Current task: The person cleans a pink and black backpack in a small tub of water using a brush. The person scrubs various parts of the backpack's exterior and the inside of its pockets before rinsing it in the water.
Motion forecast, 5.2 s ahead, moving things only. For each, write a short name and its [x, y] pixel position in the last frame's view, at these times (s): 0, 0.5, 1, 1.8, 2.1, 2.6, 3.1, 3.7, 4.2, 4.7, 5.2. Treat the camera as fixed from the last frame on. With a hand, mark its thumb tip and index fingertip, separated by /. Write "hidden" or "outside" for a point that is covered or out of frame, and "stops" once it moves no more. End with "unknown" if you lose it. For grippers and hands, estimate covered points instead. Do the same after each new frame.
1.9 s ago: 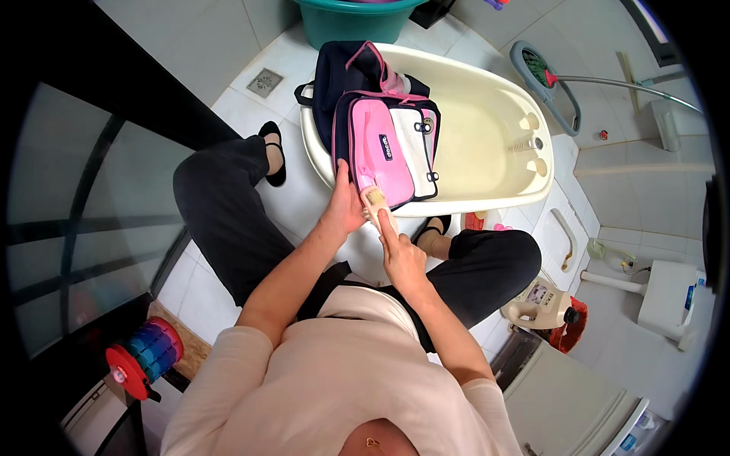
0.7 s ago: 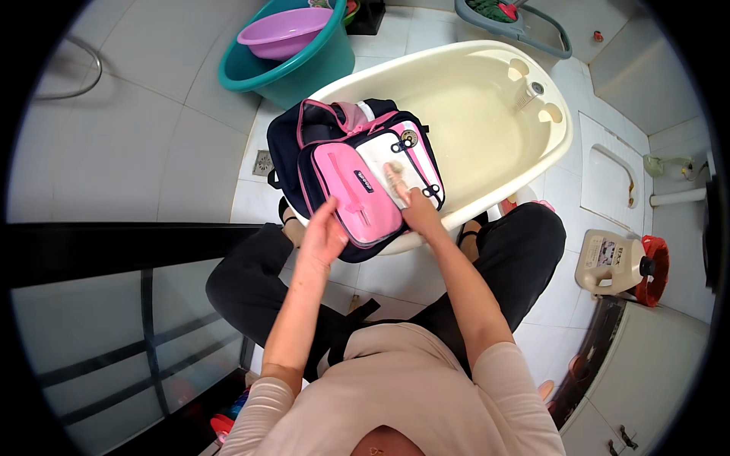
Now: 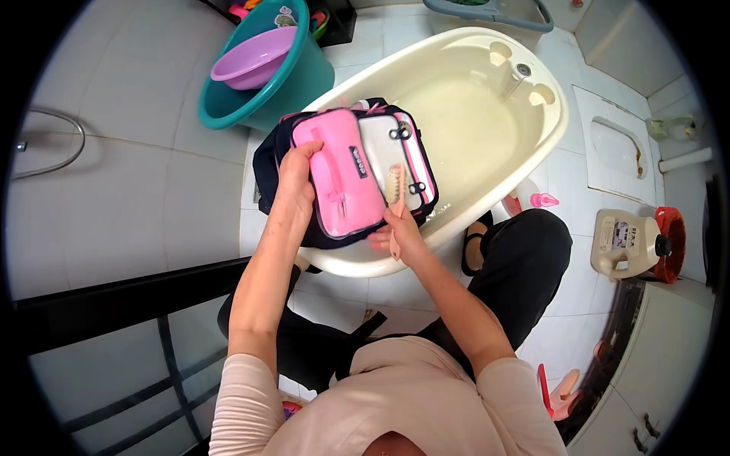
pink and black backpack: [347, 173] [339, 168] [325, 199] [341, 192] [344, 191] [346, 190] [352, 190] [348, 190] [352, 184] stops
peach scrubbing brush: [396, 202] [421, 150] [389, 135] [396, 144] [350, 205] [342, 223] [325, 182] [335, 228] [335, 205] [372, 180] [337, 212]
left hand: [316, 140]/[323, 139] [306, 167]/[299, 143] [333, 258]/[326, 237] [302, 207]/[315, 199] [320, 207]/[325, 195] [311, 208]/[334, 191] [319, 207]/[339, 189] [321, 209]/[341, 195] [323, 206]/[343, 189] [329, 198]/[351, 185] [321, 204]/[343, 192]
right hand: [383, 208]/[383, 202] [404, 162]/[404, 142] [377, 158]/[374, 132] [397, 169]/[393, 150] [370, 220]/[367, 196] [363, 236]/[349, 211] [349, 208]/[331, 184] [359, 249]/[337, 221] [358, 233]/[344, 204] [375, 207]/[377, 180] [357, 237]/[352, 206]

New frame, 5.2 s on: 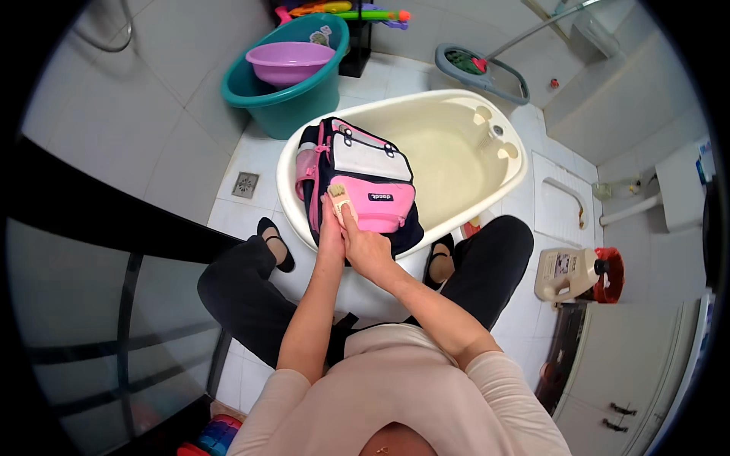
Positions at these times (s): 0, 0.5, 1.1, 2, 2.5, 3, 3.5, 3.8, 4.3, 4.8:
peach scrubbing brush: [342, 203] [376, 192] [444, 173] [337, 191] [374, 183] [365, 189] [339, 203] [343, 207] [355, 186] [389, 183]
right hand: [355, 228]/[356, 200] [377, 211]/[380, 191] [436, 190]/[437, 190] [363, 203]/[357, 186] [382, 205]/[378, 185] [375, 216]/[371, 191] [350, 226]/[346, 195] [353, 228]/[348, 199] [363, 213]/[362, 189] [386, 203]/[387, 188]

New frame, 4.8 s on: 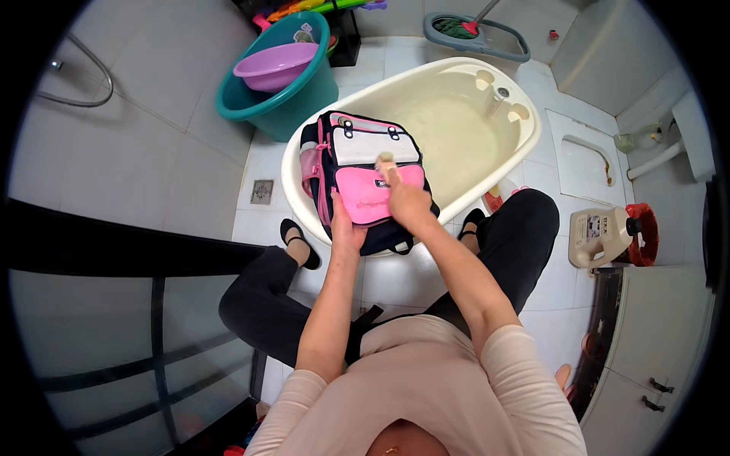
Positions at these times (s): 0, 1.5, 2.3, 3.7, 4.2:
peach scrubbing brush: [389, 170] [354, 182] [367, 207] [354, 166] [348, 195]
right hand: [390, 191]/[389, 175] [366, 216]/[360, 188] [376, 233]/[377, 203] [363, 198]/[355, 170] [366, 212]/[355, 187]

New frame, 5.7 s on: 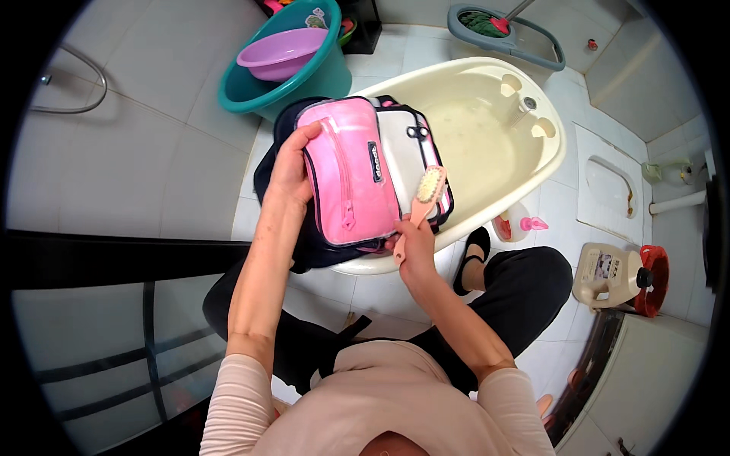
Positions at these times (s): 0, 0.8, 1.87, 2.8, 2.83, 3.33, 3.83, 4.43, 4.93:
pink and black backpack: [354, 180] [325, 184] [343, 184] [341, 187] stops
peach scrubbing brush: [421, 205] [374, 222] [347, 190] [336, 195] [335, 207] [338, 245] [329, 236] [317, 211] [327, 247]
left hand: [318, 126]/[334, 123] [285, 223]/[289, 199] [315, 239]/[319, 234] [321, 245]/[325, 239] [321, 246]/[326, 240] [315, 239]/[328, 236] [308, 239]/[329, 232] stops
right hand: [396, 219]/[401, 215] [367, 246]/[361, 253] [362, 211]/[355, 190] [349, 230]/[345, 202] [348, 233]/[343, 206] [355, 267]/[343, 238] [343, 257]/[335, 230] [333, 240]/[327, 213] [340, 259]/[328, 233]

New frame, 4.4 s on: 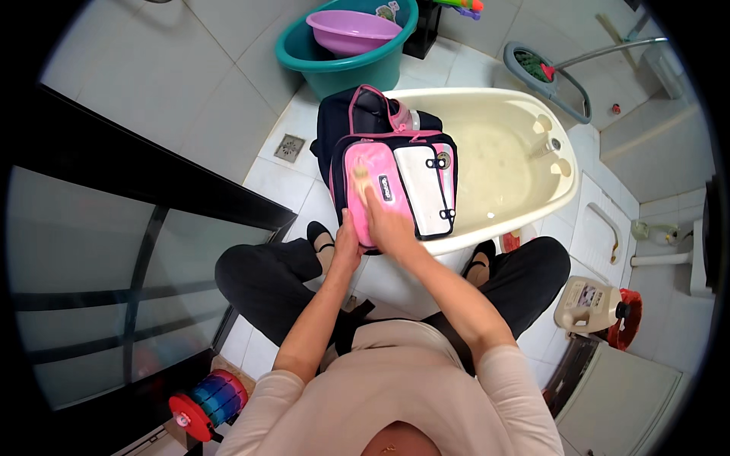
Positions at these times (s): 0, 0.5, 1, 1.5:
peach scrubbing brush: [363, 182] [365, 219] [365, 218] [367, 236]
right hand: [371, 214]/[372, 186] [375, 233]/[371, 205] [379, 225]/[372, 206] [385, 246]/[373, 222]

